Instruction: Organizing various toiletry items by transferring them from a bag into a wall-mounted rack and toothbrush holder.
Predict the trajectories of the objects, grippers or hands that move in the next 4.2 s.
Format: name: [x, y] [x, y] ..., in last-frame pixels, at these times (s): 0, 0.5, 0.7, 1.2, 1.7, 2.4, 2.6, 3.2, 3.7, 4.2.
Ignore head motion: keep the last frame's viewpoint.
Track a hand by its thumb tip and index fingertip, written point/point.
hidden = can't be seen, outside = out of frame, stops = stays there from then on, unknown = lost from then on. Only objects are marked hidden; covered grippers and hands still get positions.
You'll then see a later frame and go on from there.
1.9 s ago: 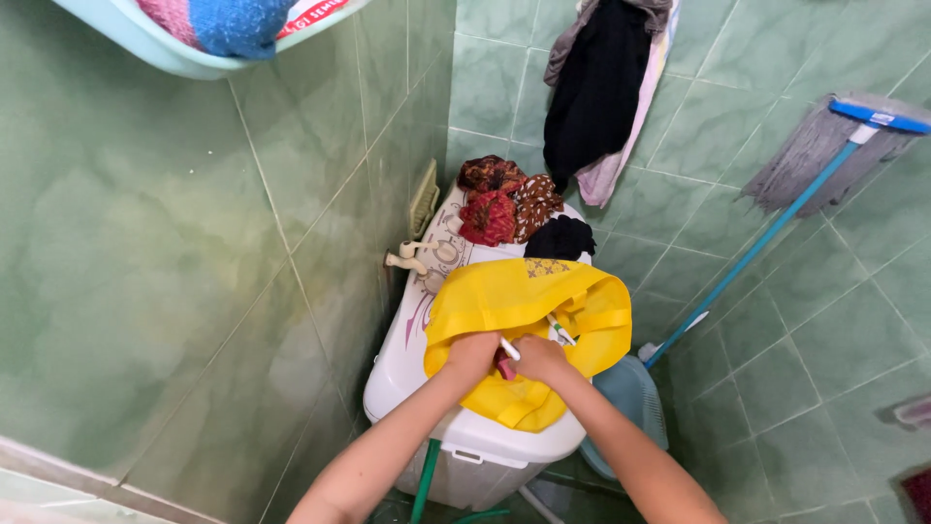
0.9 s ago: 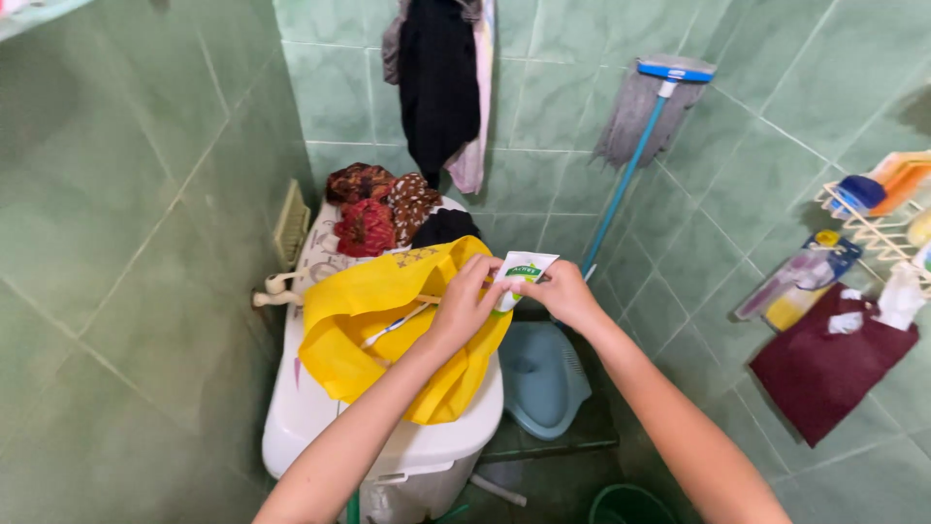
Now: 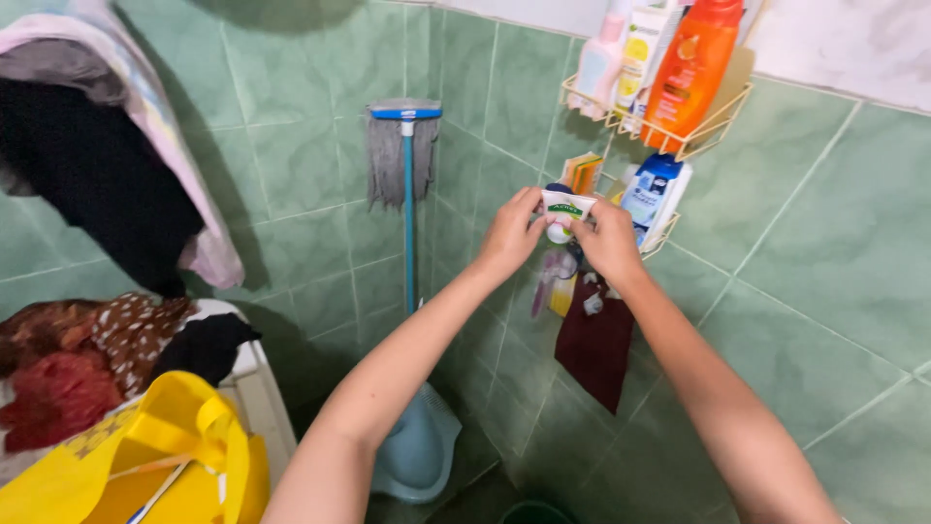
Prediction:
white and green Acnes face wash tube: [563, 214] [590, 173] [594, 163] [614, 157] [619, 161] [620, 158] [620, 157] [604, 202] stops
left hand: [553, 217]/[545, 208] [582, 178]/[574, 170] [588, 175]/[582, 165] [599, 168]/[590, 157] [596, 172]/[592, 154] [605, 158]/[602, 139] [602, 163]/[598, 139] [517, 261]/[522, 239] [296, 423]/[298, 399] outside
right hand: [563, 220]/[571, 204] [601, 191]/[605, 152] [594, 203]/[610, 158] [580, 220]/[598, 179] [581, 218]/[601, 172] [580, 223]/[596, 178] [582, 222]/[597, 176] [532, 262]/[528, 224] [316, 405]/[288, 386] outside

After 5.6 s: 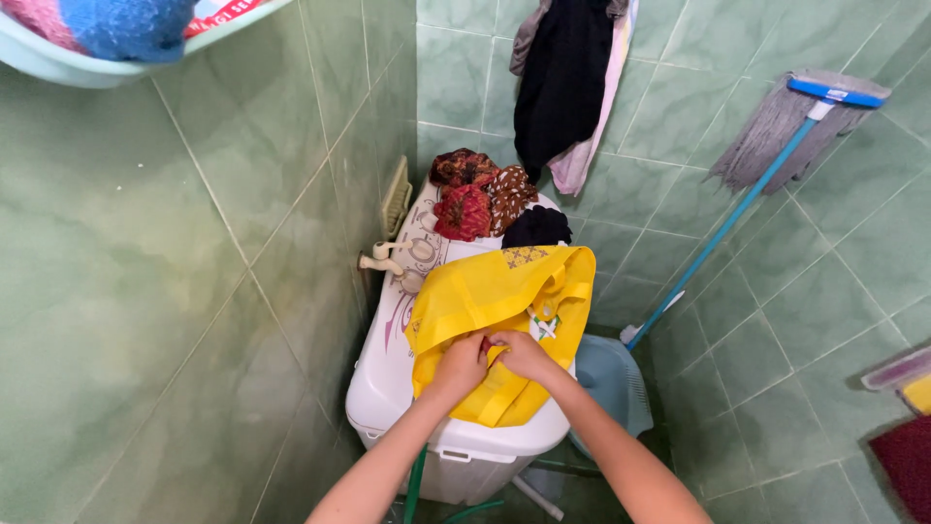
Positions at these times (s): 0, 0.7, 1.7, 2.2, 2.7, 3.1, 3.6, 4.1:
white Clear shampoo bottle: hidden hidden [584, 319] [790, 329] outside outside outside hidden
left hand: [483, 351]/[490, 331] [505, 349]/[508, 338] [579, 343]/[575, 307] [743, 349]/[755, 306] outside outside outside outside
right hand: [498, 357]/[486, 342] [528, 334]/[531, 327] [579, 329]/[579, 303] [748, 341]/[773, 302] outside outside outside outside

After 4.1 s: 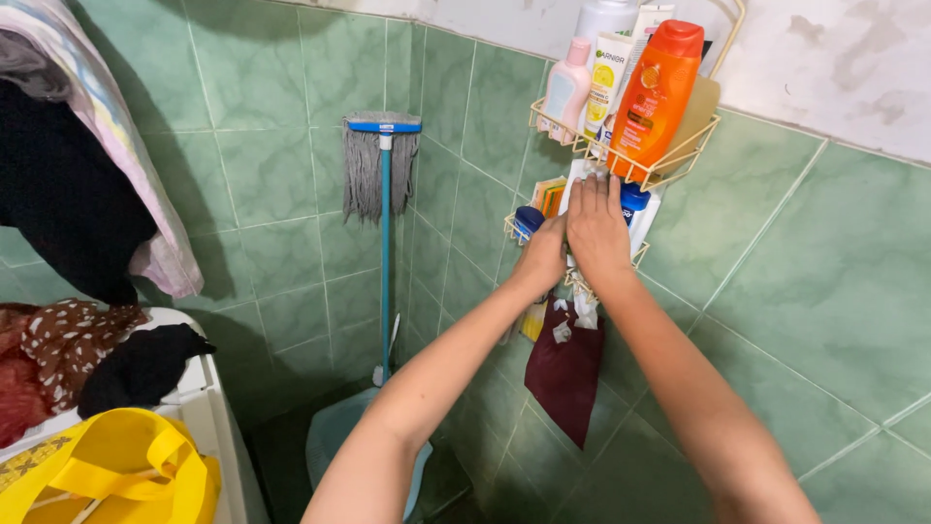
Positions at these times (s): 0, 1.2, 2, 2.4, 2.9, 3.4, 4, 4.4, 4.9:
small dark red bottle: outside outside outside outside outside outside [292, 475] [445, 374] [546, 247]
left hand: [564, 242]/[573, 217] [272, 420]/[266, 374] outside outside outside outside [294, 502]/[286, 454] [455, 393]/[445, 361] [553, 261]/[541, 240]
right hand: [578, 206]/[579, 181] [289, 385]/[267, 347] outside outside outside outside [289, 486]/[286, 447] [451, 376]/[449, 335] [550, 302]/[559, 251]

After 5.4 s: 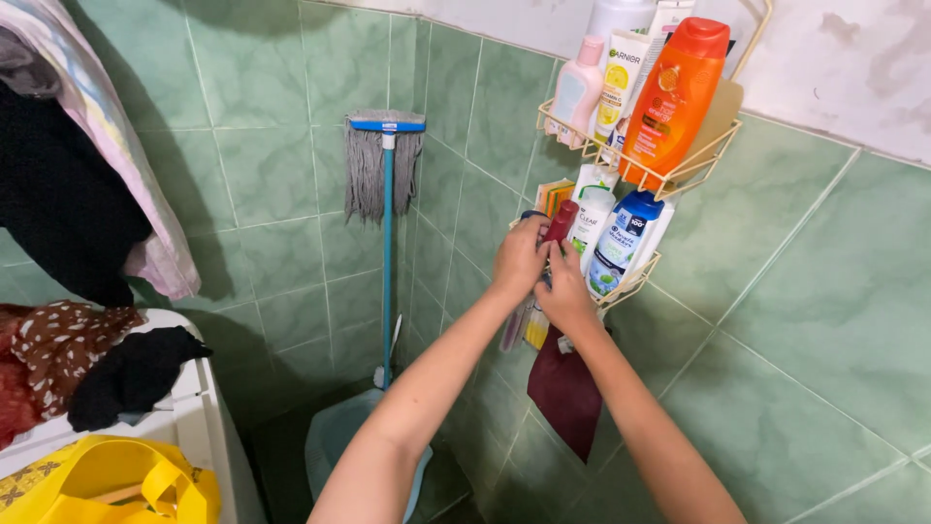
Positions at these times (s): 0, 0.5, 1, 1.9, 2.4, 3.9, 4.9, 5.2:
small pink and white tube: outside outside outside outside outside outside outside [341, 486]
left hand: [550, 244]/[549, 226] [548, 249]/[542, 235] [549, 245]/[544, 233] [527, 268]/[527, 255] [324, 372]/[323, 327] outside outside [343, 503]/[343, 468]
right hand: [540, 282]/[554, 241] [542, 286]/[553, 244] [544, 286]/[555, 239] [522, 308]/[525, 256] [335, 383]/[329, 328] outside outside [351, 511]/[344, 484]

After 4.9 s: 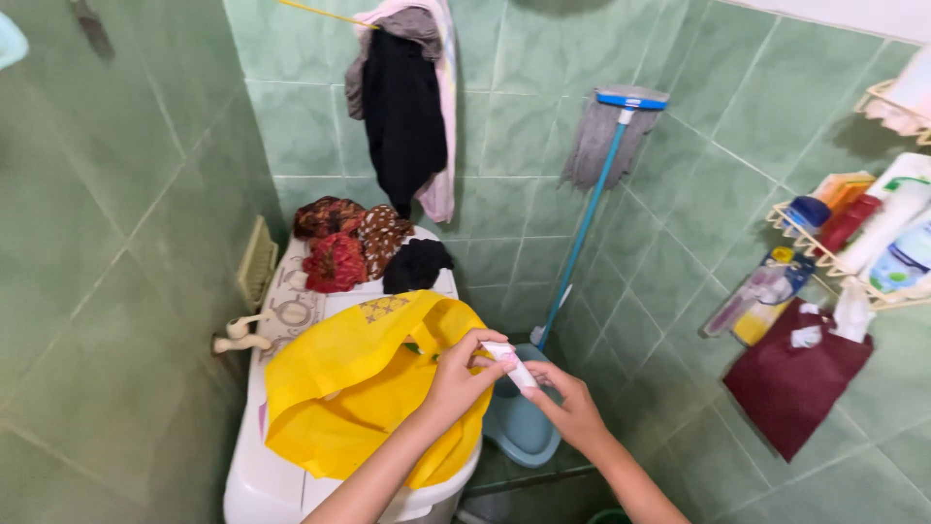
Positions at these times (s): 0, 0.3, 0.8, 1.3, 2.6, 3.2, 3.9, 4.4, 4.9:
small pink and white tube: [509, 364] [619, 353] [870, 294] [922, 245] outside stops
left hand: [512, 364]/[505, 341] [616, 366]/[619, 343] [849, 307]/[865, 278] [892, 266]/[908, 236] [841, 281]/[854, 259] [578, 257]/[582, 274] [390, 384]/[392, 388] [361, 405]/[370, 360] [392, 355]/[395, 349]
right hand: [524, 391]/[519, 369] [621, 374]/[615, 355] [848, 309]/[863, 306] [897, 270]/[917, 259] [904, 288]/outside [595, 286]/[585, 276] [408, 392]/[409, 398] [385, 386]/[382, 378] [403, 362]/[405, 358]

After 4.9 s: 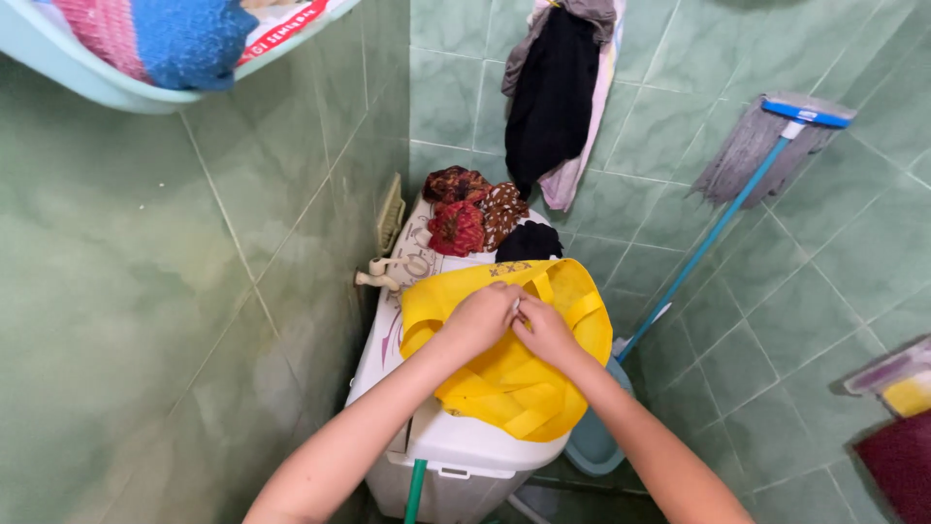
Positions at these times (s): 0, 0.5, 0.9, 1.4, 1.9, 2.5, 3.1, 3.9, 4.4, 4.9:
blue and white toothbrush: [516, 306] [650, 269] [865, 224] outside hidden hidden hidden hidden hidden hidden
left hand: [513, 309]/[516, 305] [672, 247]/[662, 236] [882, 229]/[877, 216] outside unknown
right hand: [514, 322]/[517, 319] [643, 274]/[649, 268] [844, 260]/[857, 234] outside unknown

